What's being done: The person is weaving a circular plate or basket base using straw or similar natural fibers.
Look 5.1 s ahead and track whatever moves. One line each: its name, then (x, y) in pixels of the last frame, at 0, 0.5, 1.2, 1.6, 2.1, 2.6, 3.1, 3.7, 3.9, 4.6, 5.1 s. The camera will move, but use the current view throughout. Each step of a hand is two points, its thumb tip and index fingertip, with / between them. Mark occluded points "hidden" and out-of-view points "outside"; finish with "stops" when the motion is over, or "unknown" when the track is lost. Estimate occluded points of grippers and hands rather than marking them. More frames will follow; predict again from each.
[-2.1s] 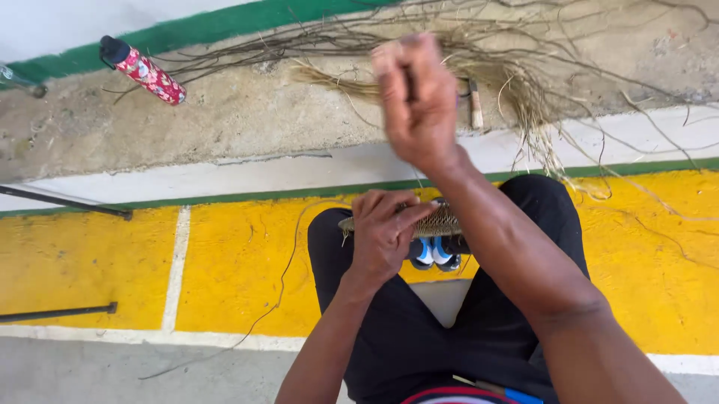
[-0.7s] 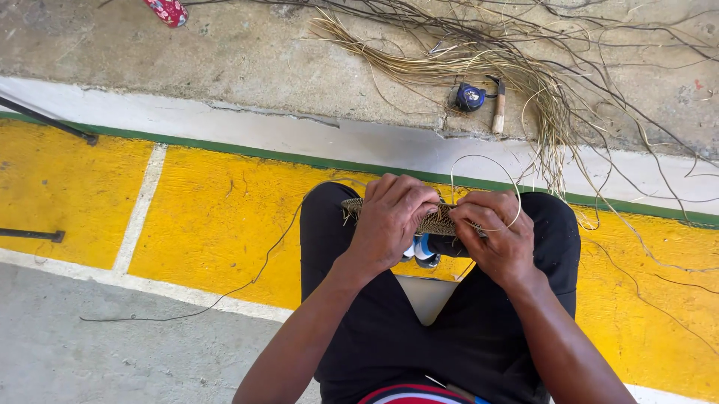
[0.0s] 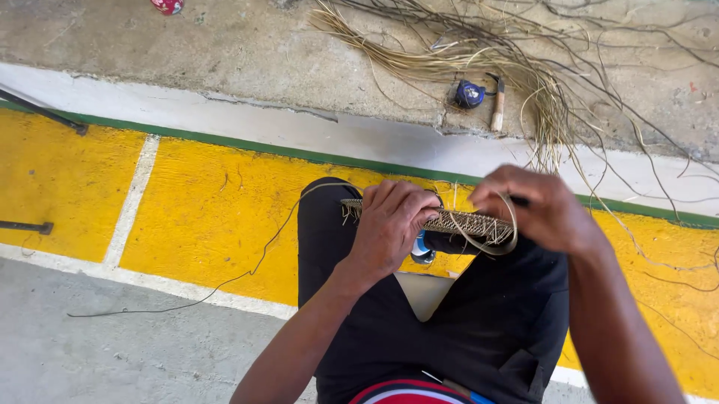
round woven straw plate: (429, 221) (430, 231) (431, 229) (427, 229) (431, 229) (431, 232) (426, 229) (429, 227) (433, 228) (437, 225) (441, 230)
pale straw weaving strand: (508, 238) (479, 263) (459, 192) (484, 231) (481, 231) (560, 216) (523, 212) (516, 212) (507, 262) (469, 243) (462, 117)
left hand: (437, 219)/(435, 208) (433, 249)/(431, 238) (441, 231)/(448, 220) (442, 232)/(445, 224) (447, 227)/(453, 218) (436, 224)/(458, 210) (433, 230)/(455, 211) (434, 229)/(458, 213) (433, 232)/(464, 219) (431, 231)/(466, 221) (429, 229)/(461, 215)
right hand: (473, 211)/(466, 196) (456, 221)/(450, 214) (478, 239)/(475, 225) (479, 216)/(483, 214) (470, 164)/(465, 166) (688, 218)/(656, 219) (464, 241)/(472, 237) (459, 234)/(467, 225) (475, 225)/(472, 212) (462, 213)/(456, 202) (477, 90)/(475, 69)

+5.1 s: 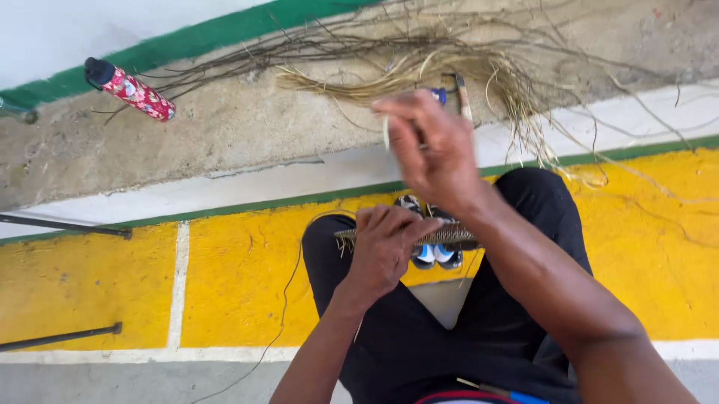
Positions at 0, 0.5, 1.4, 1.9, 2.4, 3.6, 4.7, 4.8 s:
pale straw weaving strand: (386, 135) (468, 171) (491, 203) (485, 207) (473, 263) (438, 200) (486, 211) (485, 213)
left hand: (413, 236)/(435, 216) (407, 235)/(429, 213) (408, 235)/(426, 213) (416, 232)/(416, 216) (419, 235)/(417, 227) (419, 241)/(440, 222) (413, 235)/(428, 215) (414, 235)/(428, 214)
right hand: (391, 109)/(380, 94) (460, 239)/(469, 221) (440, 233)/(438, 227) (441, 234)/(438, 228) (440, 224)/(426, 218) (446, 208)/(442, 201) (449, 242)/(447, 236) (446, 244)/(443, 237)

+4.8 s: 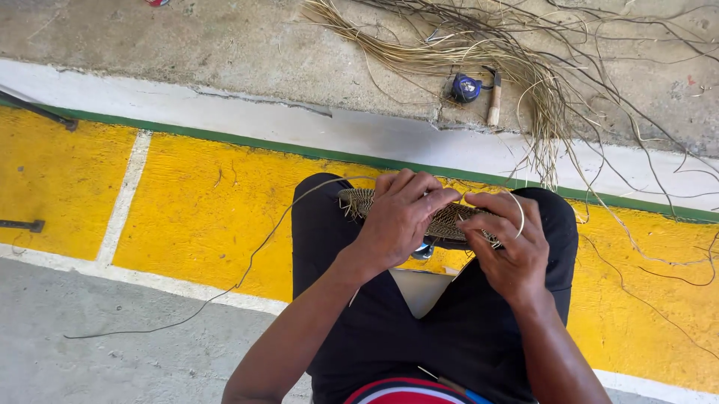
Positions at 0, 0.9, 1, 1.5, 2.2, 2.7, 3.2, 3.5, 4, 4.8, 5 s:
pale straw weaving strand: (519, 206) (495, 241) (492, 244) (470, 201) (500, 208) (491, 205) (485, 207) (492, 214) (483, 232) (480, 191) (456, 160)
left hand: (434, 210)/(458, 193) (436, 216)/(467, 198) (435, 218)/(468, 199) (442, 208)/(447, 195) (441, 207)/(459, 196) (431, 211)/(457, 196) (435, 213)/(461, 196) (435, 213)/(460, 197) (437, 217)/(459, 201) stops
right hand: (464, 228)/(468, 220) (482, 209)/(474, 200) (467, 201)/(458, 191) (468, 180)/(462, 161) (529, 210)/(523, 199) (470, 237)/(481, 229) (465, 221)/(474, 217) (458, 220)/(462, 214) (464, 222)/(469, 211) (459, 181)/(460, 179) (456, 120)/(479, 137)

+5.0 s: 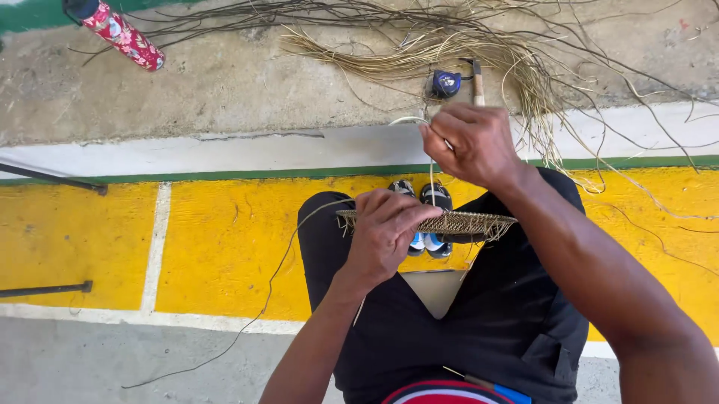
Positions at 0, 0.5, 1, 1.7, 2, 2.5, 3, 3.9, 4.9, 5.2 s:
round woven straw plate: (429, 223) (429, 231) (422, 237) (419, 238) (420, 237) (424, 232) (423, 233) (419, 239) (419, 233) (420, 240)
pale straw weaving strand: (431, 168) (428, 188) (456, 210) (462, 217) (458, 217) (453, 233) (462, 228) (452, 172) (444, 187) (438, 158)
left hand: (420, 222)/(437, 210) (421, 232)/(429, 220) (437, 268)/(438, 252) (424, 265)/(402, 248) (427, 262)/(401, 255) (434, 264)/(417, 260) (438, 260)/(414, 259) (433, 253)/(424, 240) (431, 240)/(422, 230) (435, 238)/(421, 231)
right hand: (423, 131)/(448, 143) (417, 130)/(439, 143) (468, 267)/(462, 252) (467, 271)/(459, 259) (466, 269)/(459, 258) (464, 267)/(455, 256) (462, 264)/(455, 252) (475, 255)/(464, 243) (471, 246)/(469, 232) (475, 240)/(473, 227)

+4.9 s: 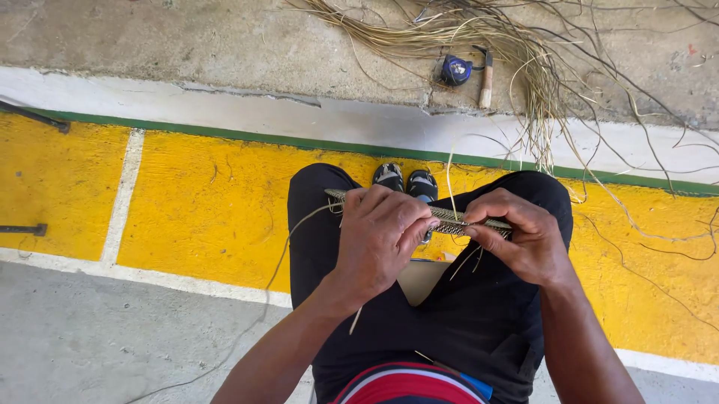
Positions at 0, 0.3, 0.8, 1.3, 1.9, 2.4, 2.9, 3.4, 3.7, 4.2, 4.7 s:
pale straw weaving strand: (451, 171) (450, 139) (444, 159) (502, 208) (497, 207) (499, 202) (498, 213) (477, 250) (473, 250) (480, 185) (520, 158)
left hand: (434, 225)/(427, 212) (438, 222)/(425, 214) (440, 215)/(437, 205) (429, 211)/(449, 201) (429, 213)/(460, 201) (432, 213)/(459, 200) (433, 213)/(460, 200) (433, 216)/(464, 204) (431, 217)/(463, 207) (434, 214)/(461, 194) (433, 201)/(450, 190)
right hand: (469, 235)/(470, 221) (474, 229)/(475, 216) (458, 185)/(455, 189) (566, 219)/(542, 222) (467, 227)/(474, 224) (466, 218)/(476, 214) (462, 216)/(469, 209) (463, 200)/(449, 188) (462, 201)/(451, 191) (469, 182)/(463, 171) (514, 150)/(510, 154)

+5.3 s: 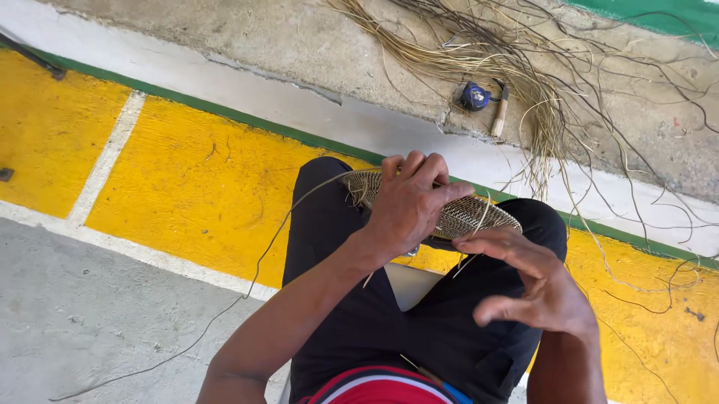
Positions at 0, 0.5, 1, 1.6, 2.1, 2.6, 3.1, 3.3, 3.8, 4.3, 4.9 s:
pale straw weaving strand: (483, 215) (518, 191) (513, 190) (510, 195) (483, 227) (505, 123) (506, 188) (506, 167) (498, 207) (500, 194) (489, 201)
left hand: (448, 198)/(471, 191) (449, 196)/(474, 188) (451, 195)/(473, 186) (451, 196)/(470, 188) (445, 204)/(479, 197) (455, 203)/(473, 193) (453, 204)/(459, 196) (448, 197)/(463, 189) (444, 198)/(468, 189) (447, 197)/(470, 185) (449, 200)/(453, 186)
right hand: (474, 305)/(471, 252) (490, 216)/(505, 209) (470, 207)/(481, 204) (469, 205)/(478, 200) (483, 193)/(473, 182) (532, 107)/(523, 105) (475, 161)/(468, 157) (519, 169)/(515, 165) (477, 230)/(481, 223) (471, 205)/(478, 203) (486, 184)/(477, 173)

